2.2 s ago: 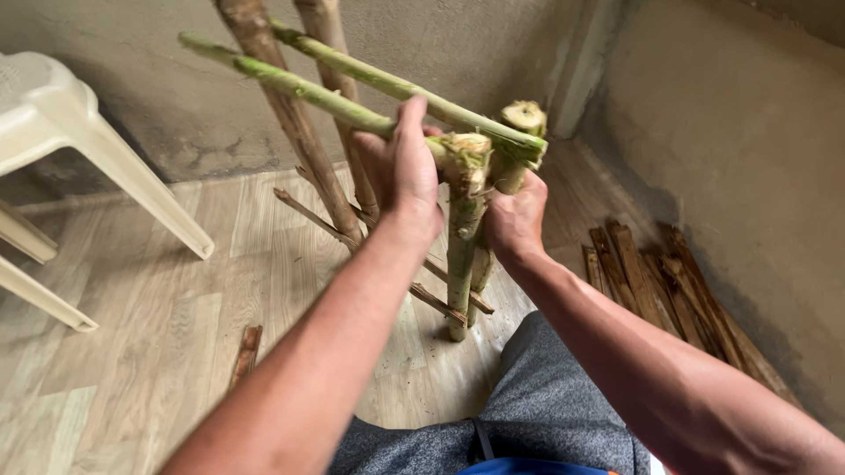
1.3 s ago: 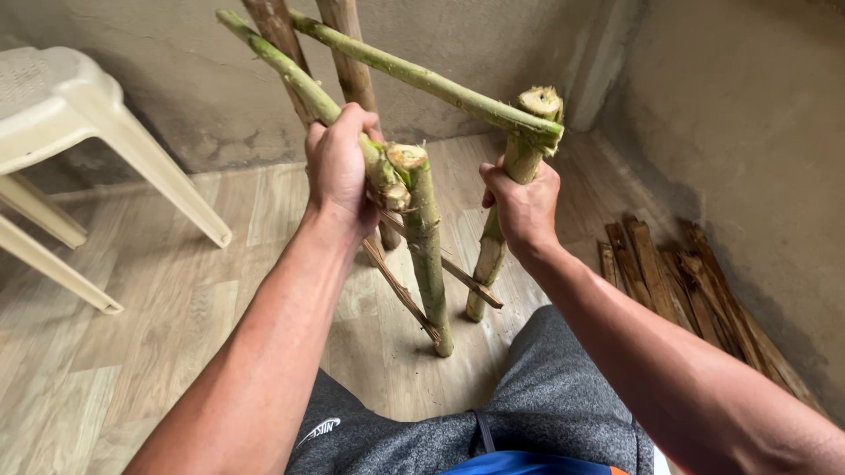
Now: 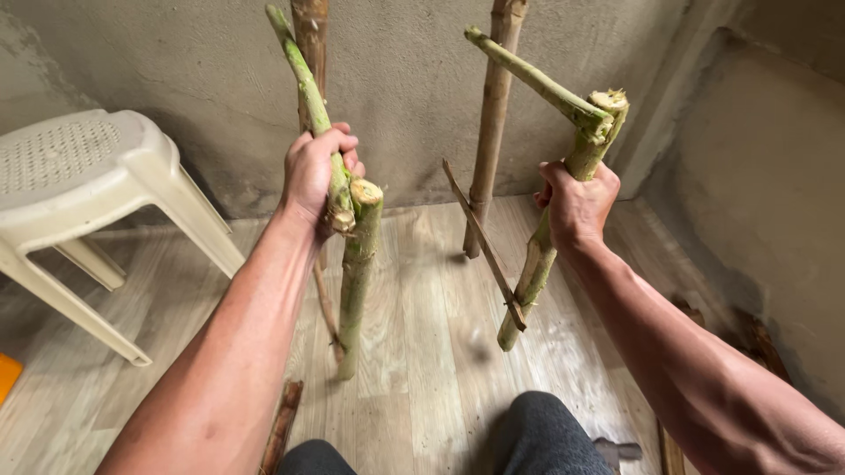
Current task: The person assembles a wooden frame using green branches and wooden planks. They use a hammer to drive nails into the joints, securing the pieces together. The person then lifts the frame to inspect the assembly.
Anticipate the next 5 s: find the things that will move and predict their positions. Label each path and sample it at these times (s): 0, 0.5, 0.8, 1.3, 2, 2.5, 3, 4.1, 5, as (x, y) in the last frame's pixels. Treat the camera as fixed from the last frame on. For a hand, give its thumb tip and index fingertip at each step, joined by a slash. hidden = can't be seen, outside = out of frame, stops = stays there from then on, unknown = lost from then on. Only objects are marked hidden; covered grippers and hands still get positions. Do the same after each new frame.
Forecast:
green branch and bamboo side frame: (357, 237) (359, 224) (345, 227) (347, 197) (376, 213) (395, 208) (383, 205) (417, 218) (435, 222)
green branch and bamboo side frame: (581, 165) (559, 177) (559, 180) (555, 182) (503, 200) (468, 209) (453, 206) (492, 212) (506, 207)
left hand: (351, 140)/(348, 130) (346, 132)/(347, 121) (335, 139)/(339, 130) (339, 115)/(343, 122) (372, 131)/(372, 134) (400, 133)/(382, 133) (390, 125)/(380, 130) (443, 135)/(429, 139) (468, 149)/(427, 143)
right hand: (548, 162)/(554, 175) (531, 166)/(536, 177) (528, 170)/(535, 187) (523, 172)/(531, 179) (472, 175)/(484, 170) (426, 200)/(437, 188) (422, 210)/(432, 189) (455, 208)/(480, 183) (473, 184)/(481, 177)

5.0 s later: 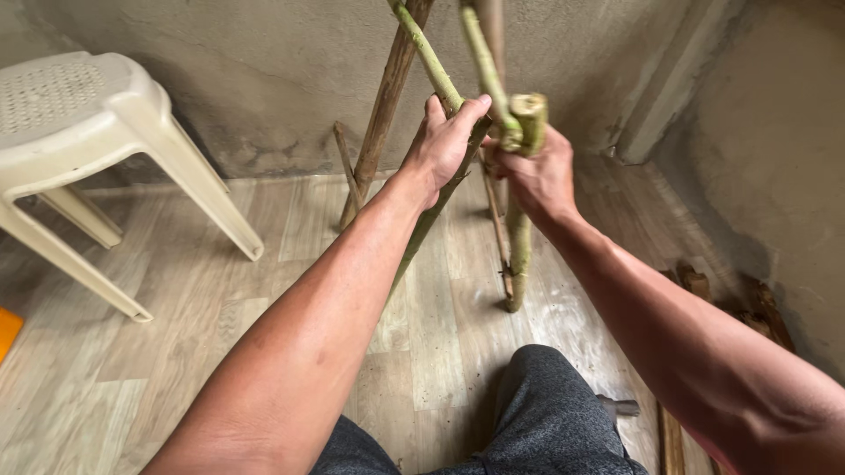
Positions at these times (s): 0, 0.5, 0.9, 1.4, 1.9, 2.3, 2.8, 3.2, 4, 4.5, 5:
green branch and bamboo side frame: (449, 182) (460, 174) (469, 167) (453, 175) stops
thin brown bamboo slat: hidden hidden hidden hidden hidden (766, 394) (777, 418) (774, 451) stops
dark brown bamboo slat: hidden hidden hidden hidden (828, 419) (828, 419) (828, 419) (828, 419) outside outside outside
left hand: (488, 103)/(444, 101) (486, 90)/(456, 99) (476, 109)/(441, 107) (532, 229)/(530, 226) (594, 291)/(587, 292) (589, 321)/(587, 310) (645, 348)/(642, 335) (665, 360)/(659, 346) (720, 382)/(710, 360) (692, 375)/(683, 354) (705, 375)/(692, 361)
right hand: (491, 140)/(499, 133) (493, 155)/(516, 126) (505, 183)/(543, 130) (596, 240)/(617, 214) (667, 336)/(661, 347) (691, 391)/(687, 384) outside outside outside outside outside

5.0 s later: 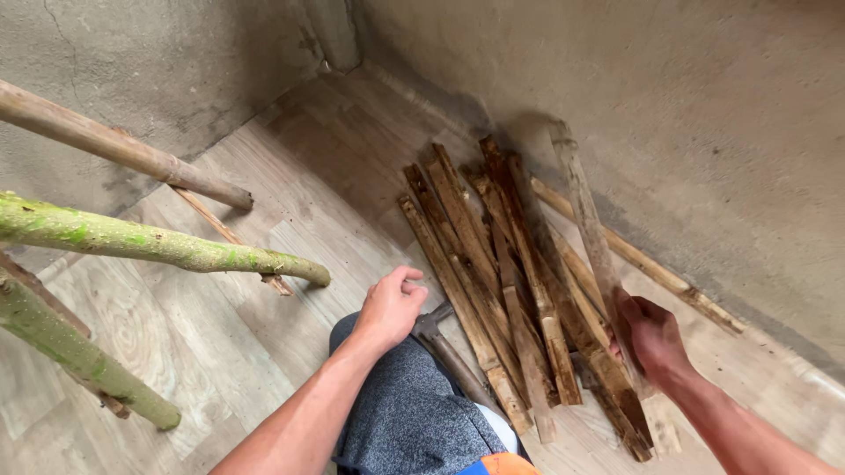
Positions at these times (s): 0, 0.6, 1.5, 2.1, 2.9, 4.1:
green branch and bamboo side frame: (53, 336) (53, 336) (53, 336) outside outside outside
green branch and bamboo side frame: (132, 240) (132, 240) (132, 240) (132, 240) (118, 210) (145, 156)
wide pale bamboo slat: (597, 251) (403, 252) (84, 150) outside outside outside
left hand: (422, 289)/(418, 274) (382, 233)/(372, 227) outside outside outside outside
right hand: (623, 294)/(608, 309) (452, 279)/(457, 289) (223, 258)/(258, 228) outside outside outside

